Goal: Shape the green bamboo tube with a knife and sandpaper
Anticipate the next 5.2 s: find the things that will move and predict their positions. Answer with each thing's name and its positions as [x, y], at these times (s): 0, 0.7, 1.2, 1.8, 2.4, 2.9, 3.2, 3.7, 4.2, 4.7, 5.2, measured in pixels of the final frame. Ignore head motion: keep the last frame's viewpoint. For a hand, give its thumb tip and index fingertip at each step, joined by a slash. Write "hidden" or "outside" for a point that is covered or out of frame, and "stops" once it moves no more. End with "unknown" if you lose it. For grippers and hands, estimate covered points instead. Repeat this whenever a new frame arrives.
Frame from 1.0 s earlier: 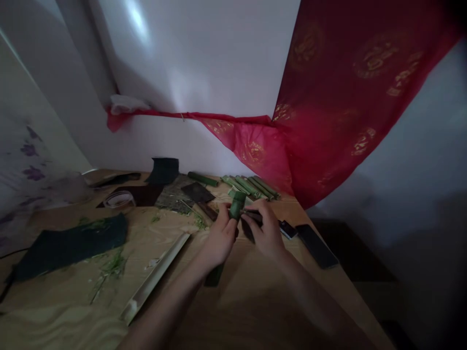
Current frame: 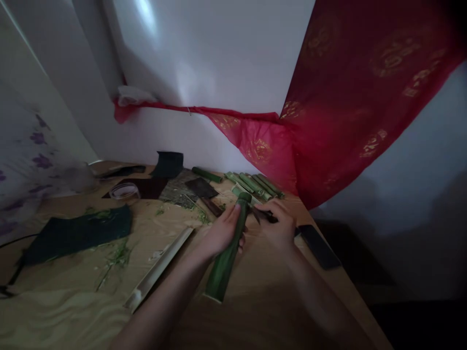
green bamboo piece: [230, 247] [228, 247] [227, 247] [227, 245] [228, 234] [217, 224] [215, 229] [207, 223] [201, 219] [204, 222] [195, 216]
dark brown folded sandpaper: [261, 216] [261, 220] [262, 219] [260, 221] [253, 224] [246, 246] [238, 261] [235, 265] [229, 275] [230, 258] [232, 247]
left hand: [243, 203]/[243, 215] [244, 205]/[246, 217] [242, 202]/[243, 216] [242, 201]/[242, 214] [239, 197]/[238, 208] [213, 189]/[221, 191] [210, 188]/[215, 196] [206, 187]/[206, 195] [201, 186]/[197, 195] [204, 183]/[203, 188] [200, 180]/[200, 188]
right hand: [255, 212]/[252, 212] [257, 215]/[247, 210] [257, 215]/[247, 209] [255, 218]/[244, 214] [251, 218]/[240, 215] [240, 249]/[225, 245] [239, 251]/[226, 245] [232, 254]/[215, 247] [231, 268]/[206, 265] [224, 260]/[202, 253] [224, 259]/[201, 254]

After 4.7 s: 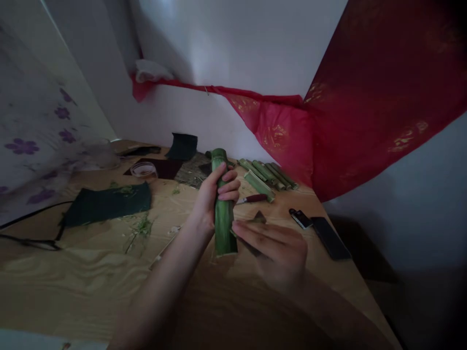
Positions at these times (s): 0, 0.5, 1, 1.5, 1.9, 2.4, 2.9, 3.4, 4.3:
green bamboo piece: [223, 202] [216, 196] [219, 197] [222, 203] [235, 207] [223, 201] [264, 202] [263, 200] [244, 221]
dark brown folded sandpaper: [254, 236] [255, 226] [252, 223] [259, 221] [263, 219] [284, 222] [305, 210] [289, 215] [272, 243]
left hand: [225, 165]/[224, 170] [221, 161]/[222, 168] [219, 165]/[218, 172] [223, 161]/[220, 169] [236, 166]/[234, 175] [228, 156]/[235, 164] [270, 211]/[265, 197] [263, 212]/[262, 201] [242, 201]/[243, 204]
right hand: [246, 238]/[229, 228] [246, 237]/[228, 229] [246, 222]/[232, 216] [252, 238]/[236, 230] [251, 215]/[244, 205] [274, 218]/[272, 209] [290, 202]/[288, 193] [282, 210]/[274, 203] [278, 245]/[261, 236]

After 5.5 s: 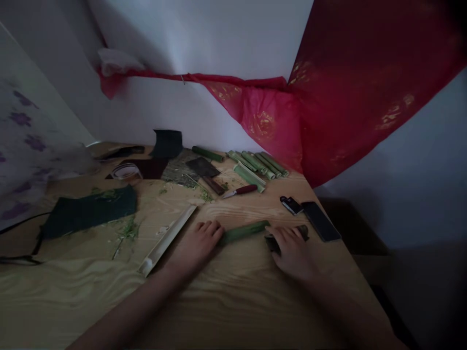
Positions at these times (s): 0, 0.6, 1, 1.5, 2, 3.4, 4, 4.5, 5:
green bamboo piece: [235, 235] [241, 241] [240, 240] [236, 245] [239, 239] [225, 220] [207, 228] [243, 200] [247, 204]
dark brown folded sandpaper: [285, 239] [277, 231] [262, 215] [247, 229] [270, 233] [249, 248] [260, 235] [277, 193] [279, 188]
left hand: [223, 246]/[225, 235] [236, 255]/[230, 249] [237, 255]/[230, 250] [238, 254]/[230, 249] [237, 254]/[230, 249] [235, 260]/[226, 253] [216, 231]/[217, 233] [257, 207]/[252, 195] [263, 210]/[256, 194]
right hand: [277, 249]/[266, 230] [264, 235]/[253, 230] [258, 224]/[249, 221] [247, 224]/[245, 224] [251, 215]/[251, 215] [239, 236]/[239, 231] [253, 225]/[251, 219] [262, 184]/[266, 182] [265, 183]/[265, 182]

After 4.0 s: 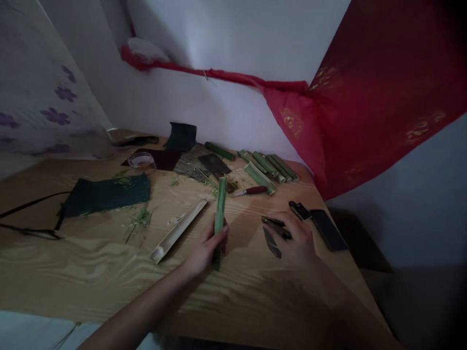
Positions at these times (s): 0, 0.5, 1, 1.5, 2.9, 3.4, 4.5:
green bamboo piece: [219, 223] [260, 199] [264, 204] [258, 195] [260, 206] [260, 210] [263, 216]
dark brown folded sandpaper: [274, 235] [301, 195] [301, 191] [288, 199] [301, 189] [283, 232] [286, 232]
left hand: [229, 226]/[228, 228] [275, 208]/[269, 195] [281, 211]/[274, 195] [265, 210]/[267, 197] [272, 224]/[272, 203] [270, 227]/[275, 208] [271, 234]/[276, 214]
right hand: [266, 224]/[266, 218] [284, 185]/[291, 183] [286, 184]/[287, 184] [279, 188]/[277, 188] [292, 182]/[294, 185] [281, 191]/[281, 192] [278, 196]/[275, 196]

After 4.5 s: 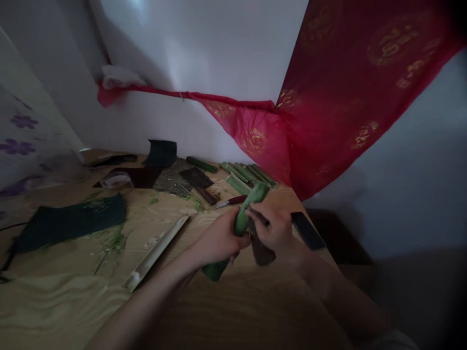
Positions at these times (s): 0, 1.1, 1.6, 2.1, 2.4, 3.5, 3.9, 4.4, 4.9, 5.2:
green bamboo piece: [239, 226] [236, 224] [234, 225] [232, 219] [230, 216] [225, 214] [228, 213] [225, 210] [226, 212] [229, 214]
dark brown folded sandpaper: [260, 239] [255, 236] [256, 237] [274, 219] [279, 200] [270, 196] [259, 202] [241, 212] [247, 208] [263, 196]
left hand: [247, 243]/[251, 223] [242, 237]/[244, 222] [238, 232]/[243, 212] unknown
right hand: [251, 205]/[248, 205] [250, 201]/[249, 204] [249, 203]/[248, 206] [276, 193]/[278, 196] [276, 189]/[276, 185] [266, 182]/[266, 179] [249, 193]/[246, 190] [238, 203]/[231, 204] [247, 195]/[241, 197] [253, 189]/[248, 192]

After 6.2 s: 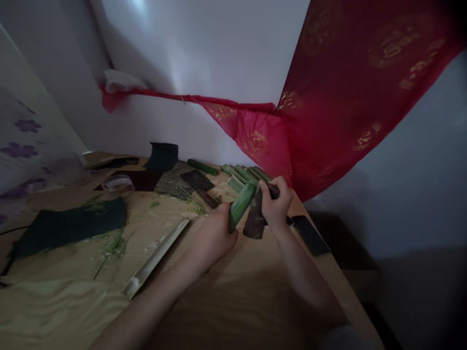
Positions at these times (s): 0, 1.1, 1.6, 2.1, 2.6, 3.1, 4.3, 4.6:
green bamboo piece: [233, 218] [250, 234] [232, 223] stops
dark brown folded sandpaper: [258, 211] [268, 217] [254, 224] [255, 213] [251, 226] [256, 213] [263, 218] [260, 217]
left hand: [230, 229]/[232, 216] [242, 248]/[246, 234] [231, 231]/[233, 213] [231, 232]/[233, 216] [234, 232]/[236, 216] [235, 232]/[235, 216] [229, 234]/[231, 217] [227, 233]/[230, 219]
right hand: [257, 185]/[263, 195] [265, 184]/[269, 186] [249, 197]/[254, 203] [256, 186]/[262, 195] [254, 189]/[259, 198] [256, 187]/[262, 195] [252, 194]/[258, 201] [252, 193]/[259, 201]

